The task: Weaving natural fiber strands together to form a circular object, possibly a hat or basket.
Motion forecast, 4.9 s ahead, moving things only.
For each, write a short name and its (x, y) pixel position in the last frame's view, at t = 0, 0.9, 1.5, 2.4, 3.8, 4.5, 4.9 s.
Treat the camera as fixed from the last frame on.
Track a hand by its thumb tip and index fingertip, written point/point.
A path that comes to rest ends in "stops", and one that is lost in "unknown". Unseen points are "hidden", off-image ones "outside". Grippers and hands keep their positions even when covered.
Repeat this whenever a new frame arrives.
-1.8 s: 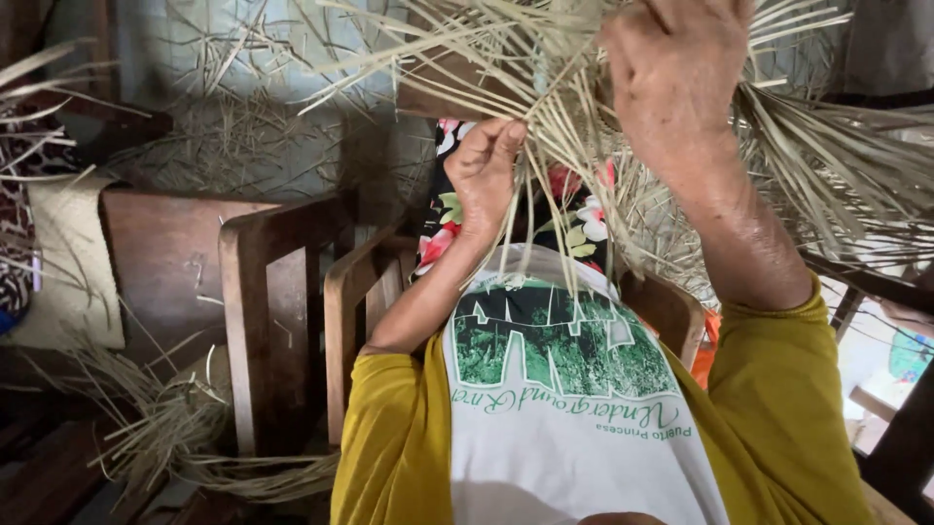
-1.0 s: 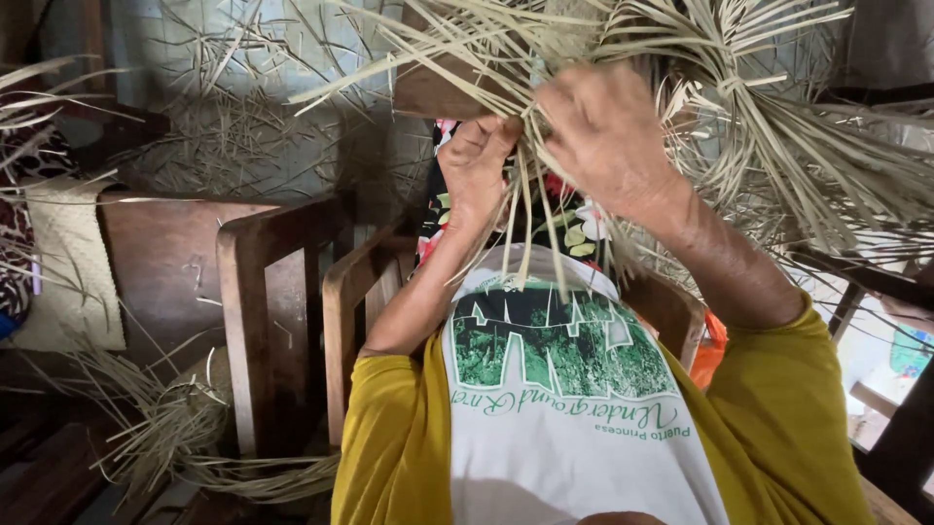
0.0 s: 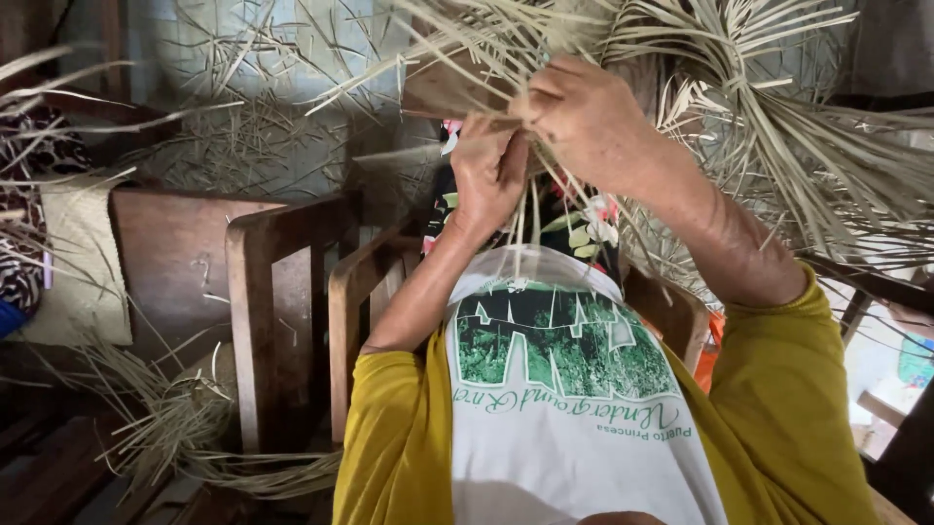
partly woven straw hat: (587, 55) (592, 55) (596, 45) (595, 38) (599, 78) stops
left hand: (521, 130)/(526, 129) (535, 121)/(538, 121) (541, 126)/(538, 139) (550, 118)/(546, 129) (542, 111)/(491, 153) (541, 115)/(515, 164) (557, 118)/(560, 125)
right hand: (522, 123)/(523, 114) (550, 130)/(537, 117) (563, 118)/(553, 111) (537, 116)/(551, 104) (559, 143)/(569, 141) (556, 125)/(569, 154) (564, 141)/(566, 145)

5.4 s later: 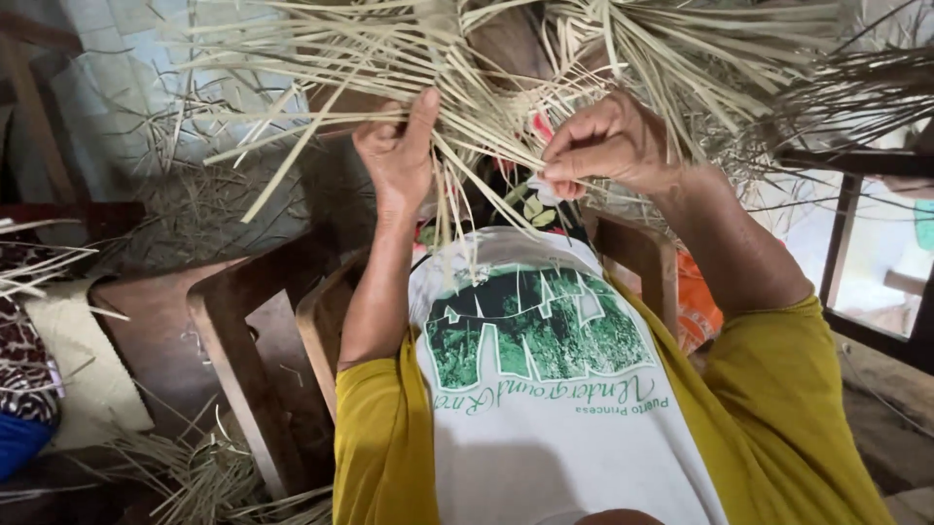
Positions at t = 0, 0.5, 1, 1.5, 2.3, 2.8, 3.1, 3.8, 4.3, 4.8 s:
partly woven straw hat: (489, 61) (483, 56) (487, 47) (488, 54) (492, 57) (489, 64) (489, 64) (514, 5) (510, 12) (503, 17)
left hand: (431, 103)/(424, 149) (431, 104)/(402, 155) (438, 104)/(439, 118) (455, 114)/(433, 110) (366, 167)/(375, 179) (257, 176)/(262, 185) (252, 172)/(250, 183) (447, 68)/(380, 85) (467, 81)/(429, 84) (472, 103)/(451, 72)
right hand: (550, 168)/(548, 178) (568, 203)/(551, 200) (533, 177)/(533, 188) (494, 208)/(477, 202) (501, 195)/(499, 197) (580, 223)/(584, 224) (617, 145)/(626, 173) (535, 36)/outside outside outside

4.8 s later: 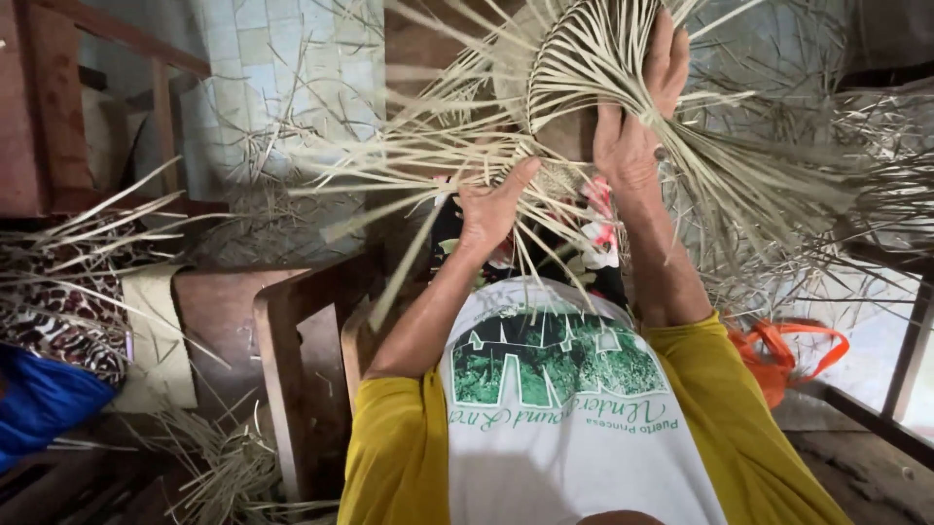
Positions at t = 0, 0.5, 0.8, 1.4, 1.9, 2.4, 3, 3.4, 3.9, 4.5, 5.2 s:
partly woven straw hat: (572, 99) (575, 96) (570, 102) (572, 92) (573, 96) (574, 104) (560, 117) (555, 115) (554, 111) (544, 101) (545, 104)
left hand: (533, 174)/(518, 143) (521, 164)/(470, 155) (510, 156)/(517, 139) (435, 138)/(516, 120) (520, 141)/(514, 142) (512, 129)/(459, 126) (482, 185)/(481, 184) (486, 195)/(489, 185) (489, 191)/(488, 186) (494, 191)/(486, 183) (488, 192)/(490, 179)
right hand: (609, 76)/(643, 21) (607, 145)/(655, 127) (554, 160)/(537, 155) (532, 121)/(537, 129) (521, 140)/(524, 130) (474, 239)/(484, 248) (574, 153)/(567, 140) (528, 179)/(531, 193) (531, 163)/(525, 137) (485, 188)/(484, 187) (484, 188)/(475, 189)

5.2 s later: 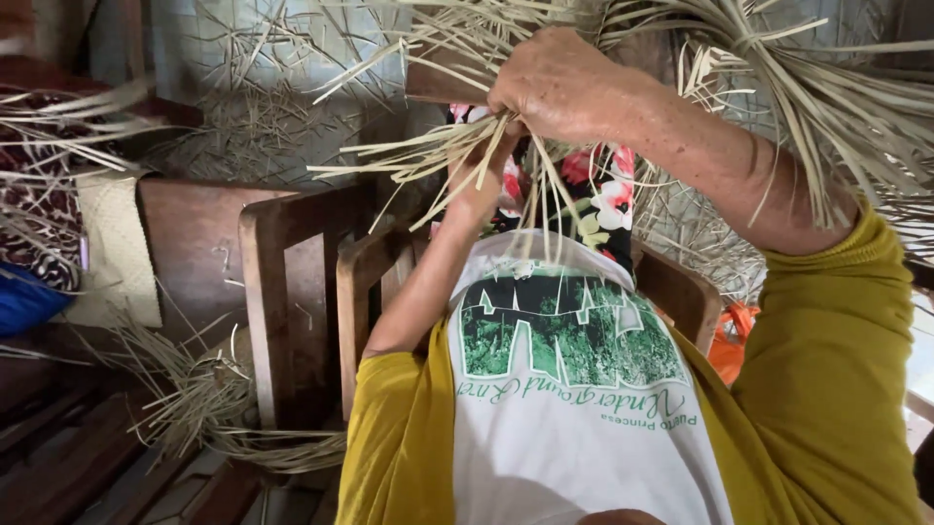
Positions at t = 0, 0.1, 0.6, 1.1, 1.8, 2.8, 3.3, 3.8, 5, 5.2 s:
left hand: (523, 128)/(525, 115) (526, 130)/(526, 116) (523, 117)/(526, 113) (521, 125)/(536, 125) (528, 114)/(518, 119) (535, 105)/(533, 110) (544, 115)/(537, 119) (538, 110)/(533, 108) (532, 91)/(539, 93) (543, 93)/(544, 89)
right hand: (518, 124)/(507, 123) (517, 133)/(501, 121) (533, 120)/(515, 113) (526, 117)/(531, 121) (546, 121)/(526, 110) (547, 131)/(543, 117) (552, 84)/(558, 96) (504, 92)/(501, 89) (552, 111)/(541, 103) (567, 65)/(541, 88)

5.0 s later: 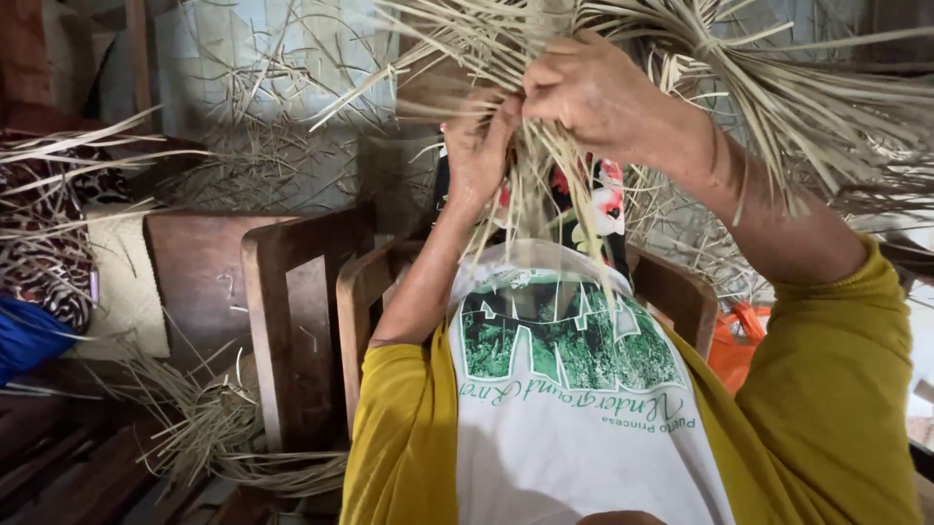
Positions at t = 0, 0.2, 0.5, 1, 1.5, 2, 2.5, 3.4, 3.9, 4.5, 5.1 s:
left hand: (515, 104)/(521, 106) (525, 106)/(527, 102) (517, 102)/(525, 95) (527, 98)/(528, 94) (534, 100)/(526, 89) (512, 100)/(515, 92) (534, 96)/(528, 92) (535, 97)/(517, 109) (528, 90)/(526, 100) (540, 88)/(539, 81) (549, 88)/(546, 85)
right hand: (535, 122)/(524, 116) (545, 78)/(522, 101) (507, 83)/(517, 87) (550, 85)/(528, 94) (495, 89)/(512, 79) (508, 63)/(510, 77) (540, 95)/(543, 86) (505, 67)/(510, 62) (540, 113)/(549, 105) (519, 73)/(546, 68) (539, 70)/(548, 77)

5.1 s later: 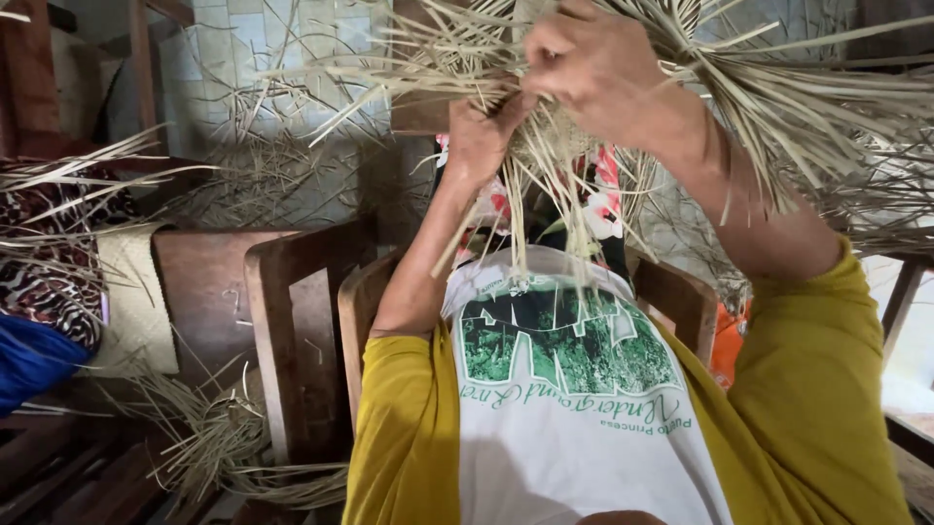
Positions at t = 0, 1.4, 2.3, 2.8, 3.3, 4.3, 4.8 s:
left hand: (536, 99)/(534, 96) (534, 90)/(533, 100) (545, 88)/(543, 84) (547, 87)/(539, 74) (546, 81)/(541, 77) (553, 82)/(528, 73) (543, 87)/(493, 73)
right hand: (526, 82)/(535, 89) (519, 81)/(558, 78) (551, 93)/(558, 65) (525, 24)/(538, 29) (523, 66)/(555, 75) (585, 121)/(562, 87) (602, 61)/(604, 67)

